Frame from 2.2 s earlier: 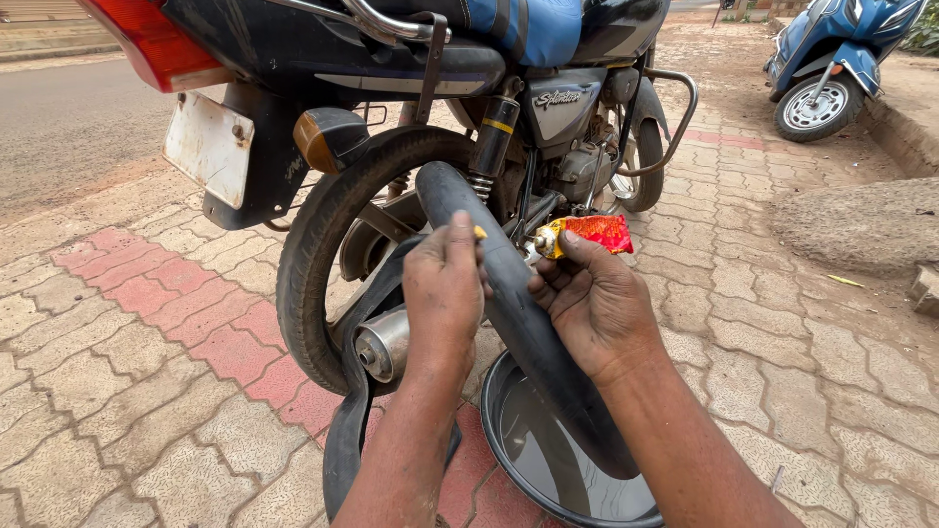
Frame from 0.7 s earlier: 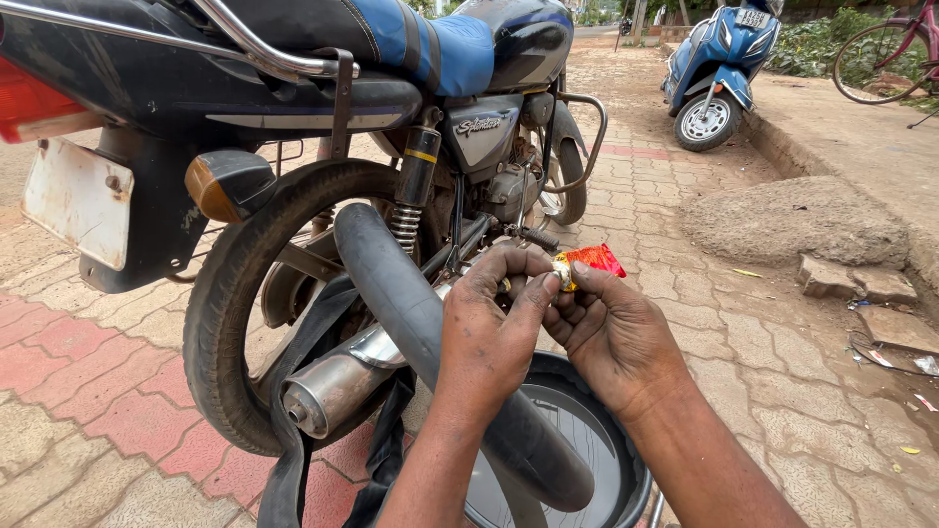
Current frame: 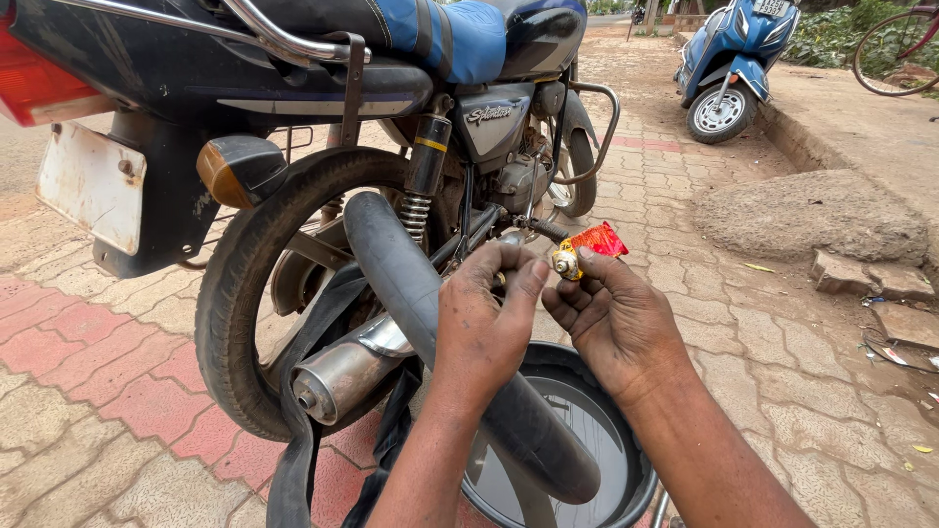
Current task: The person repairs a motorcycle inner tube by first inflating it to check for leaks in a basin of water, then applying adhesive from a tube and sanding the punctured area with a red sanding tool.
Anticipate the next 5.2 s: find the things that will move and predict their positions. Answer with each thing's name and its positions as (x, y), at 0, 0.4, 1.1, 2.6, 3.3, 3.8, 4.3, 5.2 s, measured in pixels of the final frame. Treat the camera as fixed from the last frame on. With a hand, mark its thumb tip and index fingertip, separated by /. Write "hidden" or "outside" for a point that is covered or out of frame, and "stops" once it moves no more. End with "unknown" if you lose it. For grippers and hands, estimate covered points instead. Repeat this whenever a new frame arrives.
black inner tube with blue stripe: (425, 315) (450, 335) (534, 287) (532, 288) (538, 286) (494, 307) (492, 258) (491, 259)
red and yellow adhesive tube: (590, 246) (524, 247) (566, 236) (533, 236) (609, 226) (723, 253) (676, 232) (666, 269)
left hand: (534, 255)/(529, 259) (386, 279)/(389, 293) (514, 252)/(506, 254) (512, 252)/(499, 256) (505, 258)/(491, 265) (563, 381)/(551, 358) (497, 290)/(519, 281) (502, 290)/(519, 286)
right hand: (587, 252)/(577, 256) (515, 267)/(526, 231) (575, 249)/(597, 225) (553, 254)/(578, 227) (633, 222)/(652, 214) (712, 231)/(709, 230) (614, 256)/(631, 231) (598, 274)/(610, 260)

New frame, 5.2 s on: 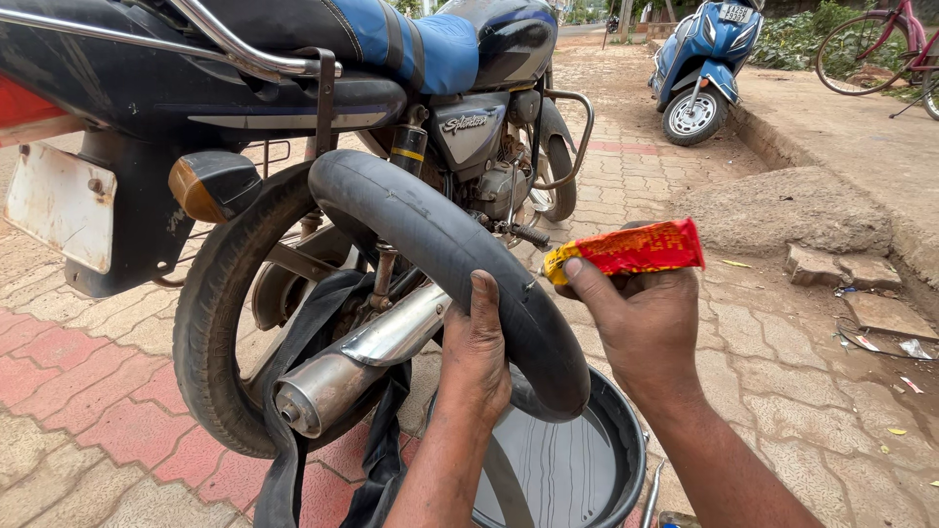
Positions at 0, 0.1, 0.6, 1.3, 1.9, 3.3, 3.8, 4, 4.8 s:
black inner tube with blue stripe: (469, 257) (473, 264) (442, 340) (442, 340) (442, 340) (446, 308) (334, 412) (276, 438) (410, 436)
red and yellow adhesive tube: (627, 251) (685, 234) (696, 217) (372, 271) (390, 269) (726, 474) (718, 512) stops
yellow tin of small parts: (678, 522) (678, 522) (678, 522) (678, 522) (678, 522) (678, 522) (678, 522) (678, 522) (698, 474)
left hand: (479, 285)/(498, 282) (490, 295)/(503, 291) (336, 311)/(353, 309) (283, 281)/(312, 288) (326, 285)/(337, 285) (509, 338)/(481, 320) (310, 336)/(325, 312) (235, 358)/(286, 365) unknown
right hand: (570, 264)/(582, 251) (626, 232)/(627, 227) (658, 192)/(645, 191) (375, 272)/(379, 253) (391, 267)/(398, 255) (738, 410)/(740, 408) (670, 340)/(674, 330) (614, 331)/(617, 319) outside/(668, 473)

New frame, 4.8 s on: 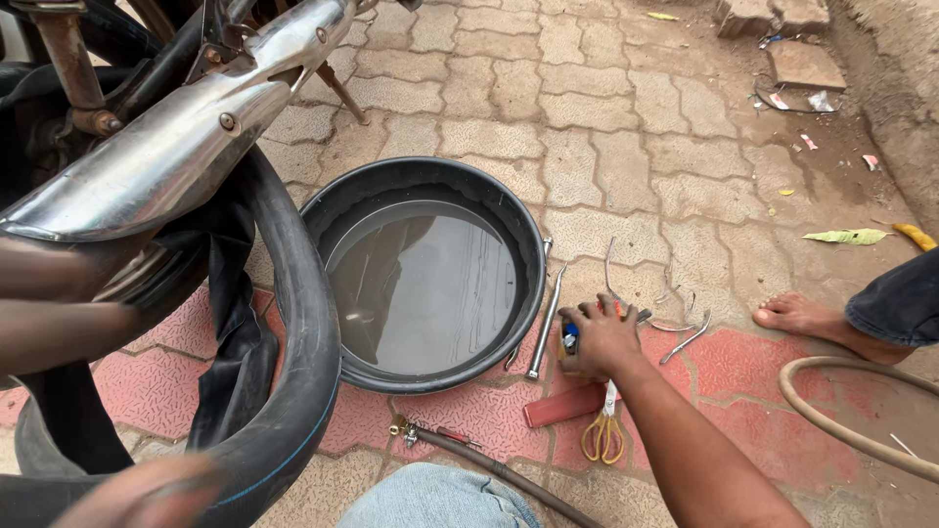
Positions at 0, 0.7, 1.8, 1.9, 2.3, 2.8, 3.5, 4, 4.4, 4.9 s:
black inner tube with blue stripe: outside (291, 390) outside outside outside outside outside outside outside outside
yellow tin of small parts: (594, 340) (647, 312) hidden hidden hidden hidden hidden hidden hidden hidden
small red-handled valve tool: (456, 436) hidden outside outside outside outside outside outside (16, 157) (23, 178)
right hand: (566, 368)/(565, 310) (430, 457)/(422, 427) outside outside outside outside outside outside outside outside

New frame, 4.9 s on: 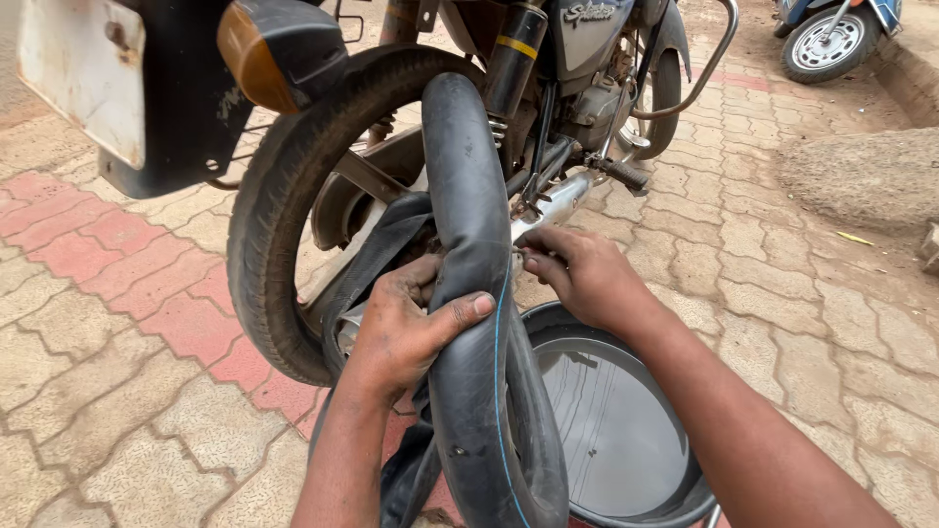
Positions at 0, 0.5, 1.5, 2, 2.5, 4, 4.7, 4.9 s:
black inner tube with blue stripe: (472, 330) (410, 333) (415, 336) (411, 334) (411, 332) (585, 302) (451, 290) (446, 306)
black water basin: (609, 418) (609, 418) (609, 418) (609, 418) (609, 418) (609, 418) (620, 391) (628, 383)
small red-handled valve tool: (524, 252) (470, 263) (461, 263) (464, 263) (463, 263) outside outside outside
left hand: (491, 303)/(474, 273) (422, 314)/(409, 277) (423, 313)/(401, 280) (421, 310)/(394, 280) (419, 310)/(395, 280) (570, 228)/(555, 179) (416, 197)/(427, 157) (429, 236)/(380, 141)
right hand: (527, 262)/(531, 246) (481, 269)/(484, 246) (464, 269)/(468, 255) (466, 268)/(467, 256) (462, 269)/(462, 253) outside (665, 478)/(667, 486) (709, 455)/(712, 468)

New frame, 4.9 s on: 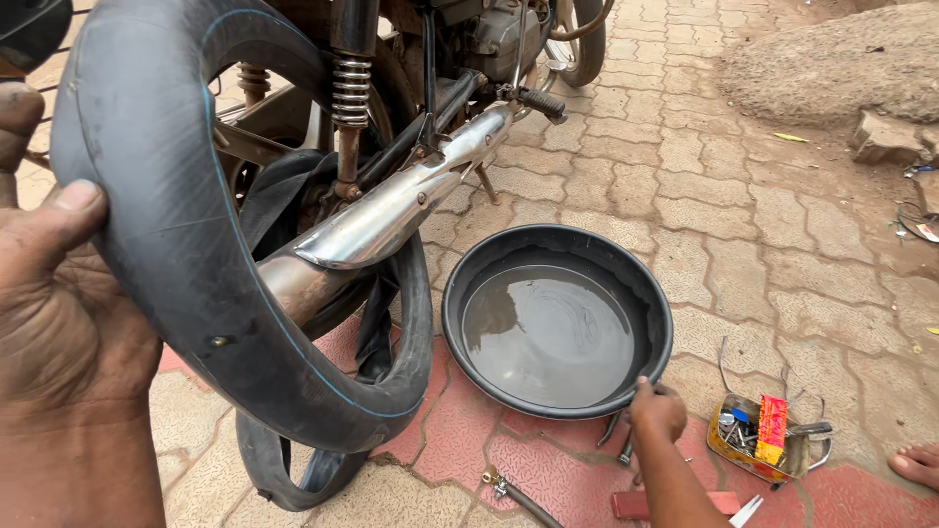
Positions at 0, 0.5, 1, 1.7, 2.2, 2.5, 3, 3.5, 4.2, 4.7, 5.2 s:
black inner tube with blue stripe: (183, 279) (278, 316) (294, 273) (299, 198) (214, 214) (212, 318) (280, 262) (324, 253) (360, 280) (285, 285) (324, 298)
left hand: (94, 205)/(30, 104) (230, 313)/(250, 254) (361, 509)/(355, 441) (399, 430)/(371, 382) (368, 455)/(362, 390) outside/(183, 490) (192, 229)/(199, 222) (274, 213)/(256, 212) (308, 339)/(335, 310) (322, 374)/(315, 331) (246, 312)/(269, 289)
right hand: (641, 378)/(647, 390) (555, 225)/(549, 223) (188, 64)/(183, 12) (292, 63)/(273, 3) outside (300, 61)/(306, 111) (350, 376)/(399, 349) (361, 367)/(396, 350) (457, 242)/(462, 242) (226, 173)/(246, 105) (321, 228)/(323, 250)

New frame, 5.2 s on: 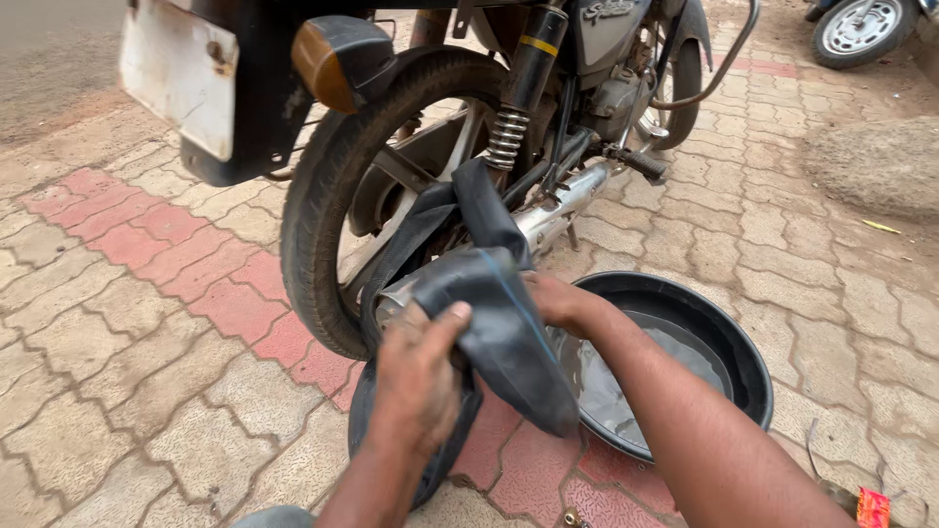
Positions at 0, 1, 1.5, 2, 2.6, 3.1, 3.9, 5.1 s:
black inner tube with blue stripe: (499, 315) (513, 326) (508, 324) (510, 328) (519, 313) (459, 340) (469, 299) (456, 278)
red sanding block: hidden outside outside outside outside (689, 488) (539, 280) (471, 218)
small blue patch: (826, 495) (826, 495) (776, 495) (730, 495) (725, 490) hidden hidden hidden
left hand: (465, 317)/(476, 301) (491, 286)/(483, 274) (481, 294)/(474, 284) (485, 289)/(477, 279) (500, 288)/(497, 254) (422, 320)/(410, 278) (457, 294)/(451, 254) (452, 283)/(449, 253)
right hand: (494, 255)/(474, 273) (786, 516)/(799, 491) (839, 505)/(824, 493) (749, 506)/(756, 504) outside (745, 523)/(747, 509) (545, 246)/(526, 248) (477, 260)/(467, 231)

